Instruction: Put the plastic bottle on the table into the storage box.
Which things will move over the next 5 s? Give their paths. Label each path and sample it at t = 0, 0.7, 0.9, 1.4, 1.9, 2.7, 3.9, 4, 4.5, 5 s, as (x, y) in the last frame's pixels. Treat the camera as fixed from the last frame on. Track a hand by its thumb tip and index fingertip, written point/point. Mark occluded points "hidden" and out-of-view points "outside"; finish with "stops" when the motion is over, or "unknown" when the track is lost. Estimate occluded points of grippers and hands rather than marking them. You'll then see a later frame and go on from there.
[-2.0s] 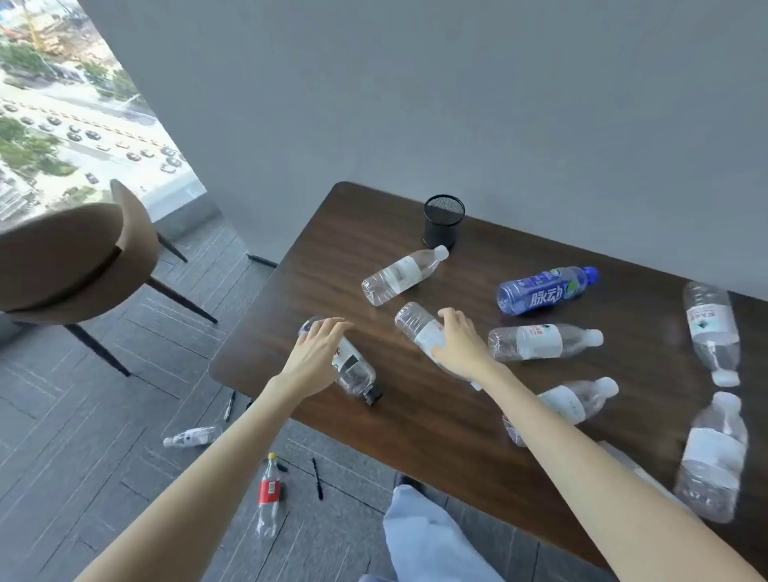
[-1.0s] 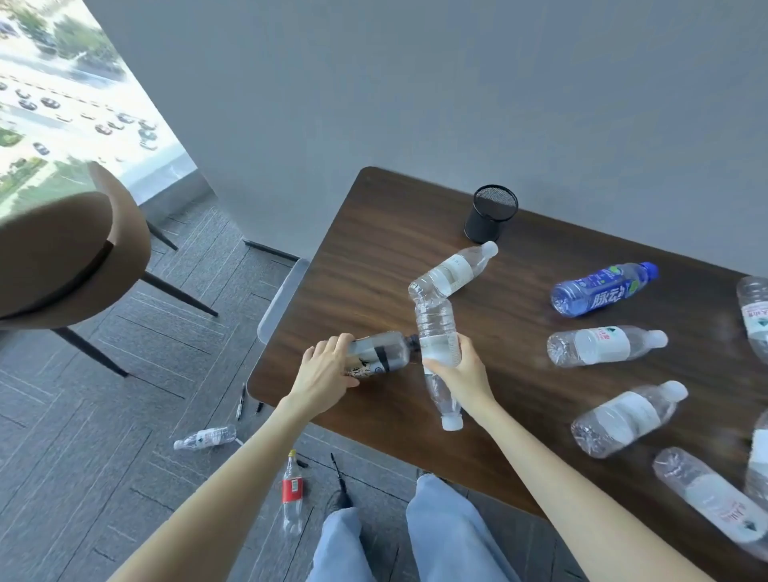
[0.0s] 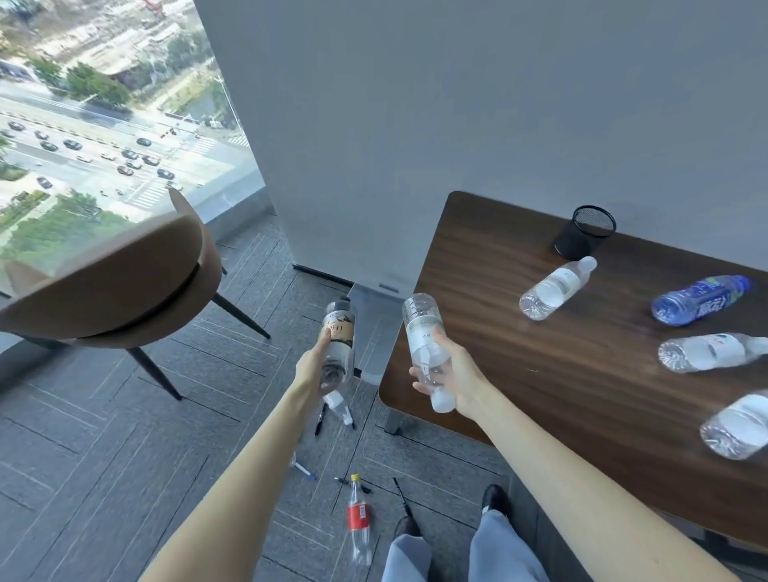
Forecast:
black-capped clear bottle: (337, 342) (368, 298) stops
clear water bottle: (427, 348) (417, 342) (402, 332) (369, 299) hidden hidden hidden hidden hidden (372, 320)
clear water bottle: (557, 288) (557, 288) (557, 288) (557, 288) (557, 288) (557, 288) (571, 319) (566, 315) (460, 315) (346, 348)
clear water bottle: (712, 352) (712, 352) (712, 352) (712, 352) (712, 352) (712, 352) (689, 355) (675, 345) (549, 307) (430, 338)
left hand: (330, 328)/(336, 351) (334, 332)/(340, 333) (321, 345)/(331, 343) (303, 344)/(315, 338) (354, 335)/(365, 330) (543, 323)/(555, 318) (593, 343)/(569, 310) (597, 342)/(563, 311) (496, 334)/(471, 316) (356, 350)/(336, 359)
right hand: (428, 332)/(416, 351) (406, 332)/(404, 345) (390, 320)/(391, 335) (379, 271)/(398, 284) (443, 347)/(437, 344) (622, 357)/(612, 349) (701, 367)/(691, 337) (682, 359)/(681, 329) (553, 319)/(561, 301) (431, 305)/(424, 332)

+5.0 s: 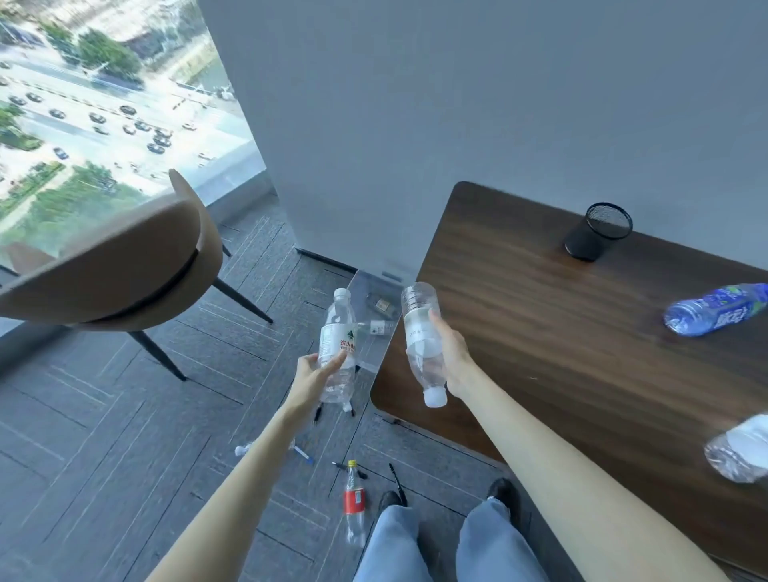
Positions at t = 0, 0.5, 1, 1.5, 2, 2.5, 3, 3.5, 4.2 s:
clear water bottle: (338, 347) (348, 292) (336, 322) (336, 322) (336, 322) hidden hidden hidden hidden
clear water bottle: (424, 342) (416, 334) (391, 344) (364, 291) (348, 321) hidden hidden hidden hidden
clear water bottle: (743, 449) (743, 449) (743, 449) (743, 449) (743, 449) (743, 449) (743, 449) (737, 436) (730, 431)
left hand: (345, 353)/(326, 359) (341, 281)/(318, 289) (299, 335)/(306, 342) (285, 341)/(298, 345) (336, 342)/(345, 342) (470, 361)/(480, 360) (676, 402)/(689, 402) outside outside/(744, 426)
right hand: (425, 310)/(417, 335) (413, 319)/(405, 324) (380, 330)/(382, 342) (370, 267)/(382, 287) (416, 349)/(408, 347) (558, 376)/(544, 368) outside/(762, 417) outside outside

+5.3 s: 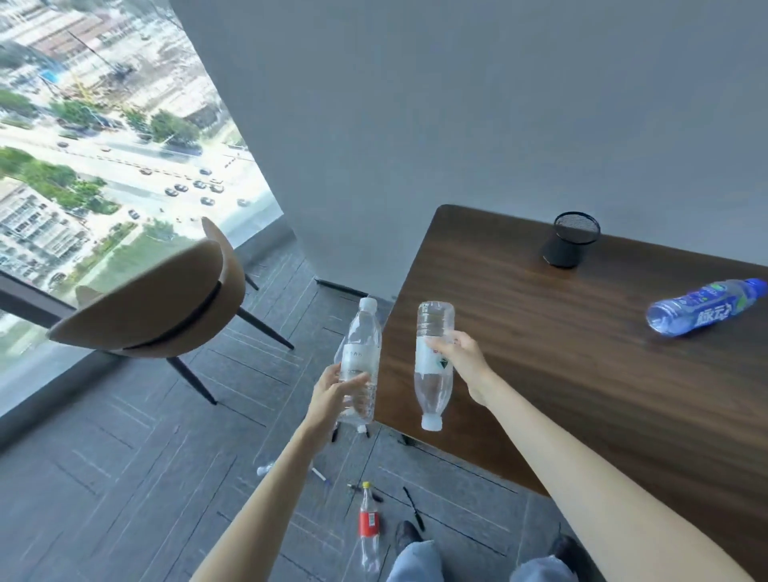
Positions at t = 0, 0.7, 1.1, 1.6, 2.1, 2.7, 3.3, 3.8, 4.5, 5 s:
clear water bottle: (359, 361) (333, 309) (333, 337) hidden hidden hidden hidden hidden hidden hidden
clear water bottle: (433, 362) (388, 333) (378, 332) (345, 293) (339, 347) hidden hidden hidden hidden hidden
blue drink bottle: (703, 307) (703, 307) (703, 307) (703, 307) (703, 307) (703, 307) (703, 307) (701, 307) (712, 338) outside
left hand: (370, 378)/(359, 370) (322, 299)/(321, 306) (310, 334)/(312, 334) (280, 352)/(287, 348) (313, 357)/(319, 352) (438, 370)/(447, 364) (646, 395)/(660, 388) (705, 320)/(720, 312) (742, 363)/(695, 331) outside
right hand: (427, 342)/(435, 339) (393, 308)/(376, 326) (368, 312)/(372, 324) (344, 272)/(363, 295) (374, 344)/(369, 344) (500, 371)/(488, 367) (733, 413)/(718, 403) outside outside outside

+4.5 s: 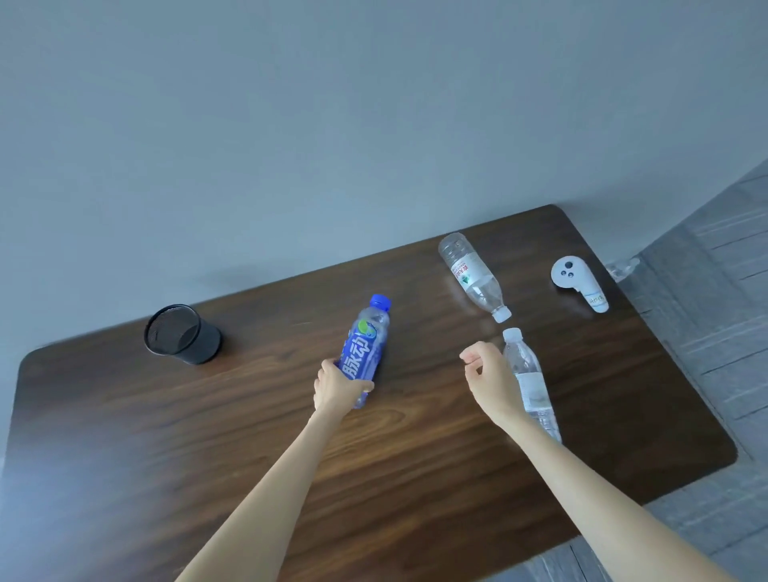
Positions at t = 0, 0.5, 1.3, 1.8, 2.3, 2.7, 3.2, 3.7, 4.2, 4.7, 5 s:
blue drink bottle: (364, 348) (400, 401) (278, 504) outside outside (35, 540) (87, 500) stops
clear water bottle: (530, 388) (529, 392) (362, 512) outside outside outside outside outside outside hidden hidden
left hand: (370, 386)/(337, 365) (452, 447)/(423, 435) outside outside outside outside outside outside outside outside outside
right hand: (472, 367)/(462, 359) (518, 396)/(542, 374) (349, 543)/(358, 491) outside outside outside outside outside outside outside outside

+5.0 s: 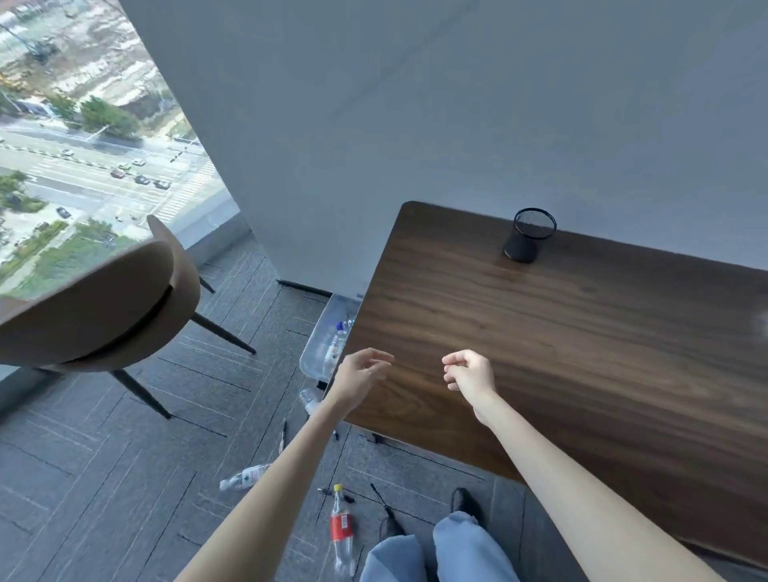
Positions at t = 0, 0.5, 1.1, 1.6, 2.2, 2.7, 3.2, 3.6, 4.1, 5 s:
clear water bottle: outside outside outside outside (731, 310) (546, 342) (360, 417) (283, 411) (206, 425) (267, 399)
left hand: (387, 367)/(394, 363) (514, 357)/(527, 356) (689, 342)/(697, 343) (706, 331)/(713, 334) (674, 333)/(689, 333) (527, 373)/(541, 337) (344, 452)/(337, 396) (277, 450)/(252, 404) (201, 466)/(197, 421) (267, 411)/(274, 410)
right hand: (455, 373)/(445, 364) (589, 379)/(579, 367) outside/(764, 358) outside (758, 355)/(767, 336) (591, 372)/(584, 360) (403, 399)/(393, 405) (313, 366)/(311, 385) (243, 392)/(253, 402) (301, 440)/(293, 444)

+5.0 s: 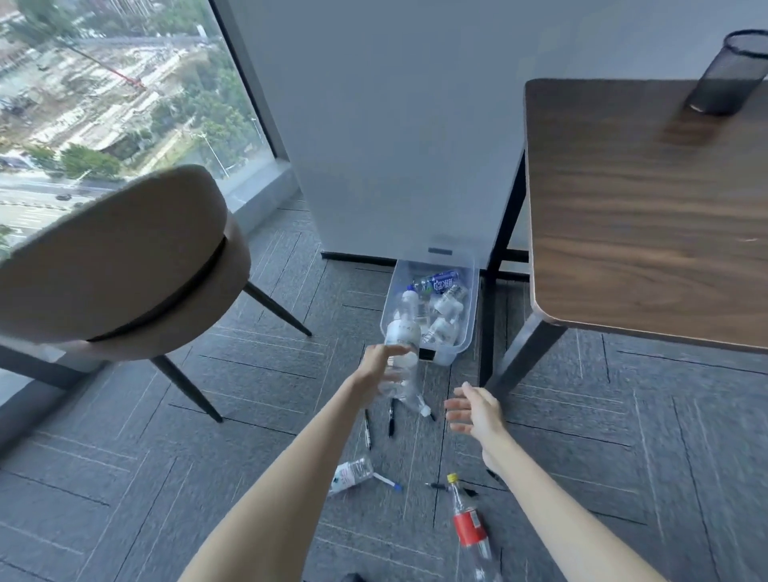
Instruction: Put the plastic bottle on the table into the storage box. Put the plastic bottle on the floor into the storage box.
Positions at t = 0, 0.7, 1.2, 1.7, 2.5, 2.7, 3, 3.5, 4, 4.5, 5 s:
clear water bottle: (403, 340) (422, 338) hidden hidden hidden hidden hidden hidden hidden hidden hidden
clear water bottle: (348, 475) (348, 475) (348, 475) (345, 491) (366, 468) (372, 447) (388, 415) (405, 361) (416, 345) (425, 355) (425, 355)
red-label cola bottle: (470, 529) (470, 529) (470, 529) (457, 526) (434, 510) (412, 462) (413, 406) (439, 317) (445, 323) stops
left hand: (412, 351)/(413, 354) (410, 339)/(409, 333) (383, 435)/(387, 426) (366, 489)/(375, 453) (370, 462)/(380, 433) (375, 441)/(382, 410) (382, 403)/(383, 371) (396, 332)/(372, 307) (407, 327)/(382, 328) (419, 342)/(413, 339) (389, 373)/(392, 369)
right hand: (465, 388)/(454, 397) (445, 379)/(443, 381) (431, 440)/(430, 439) (442, 492)/(446, 471) (428, 465)/(429, 463) (434, 429)/(437, 425) (444, 395)/(453, 396) (454, 336)/(454, 336) (448, 352)/(446, 356) (439, 376)/(437, 375) (424, 413)/(433, 407)

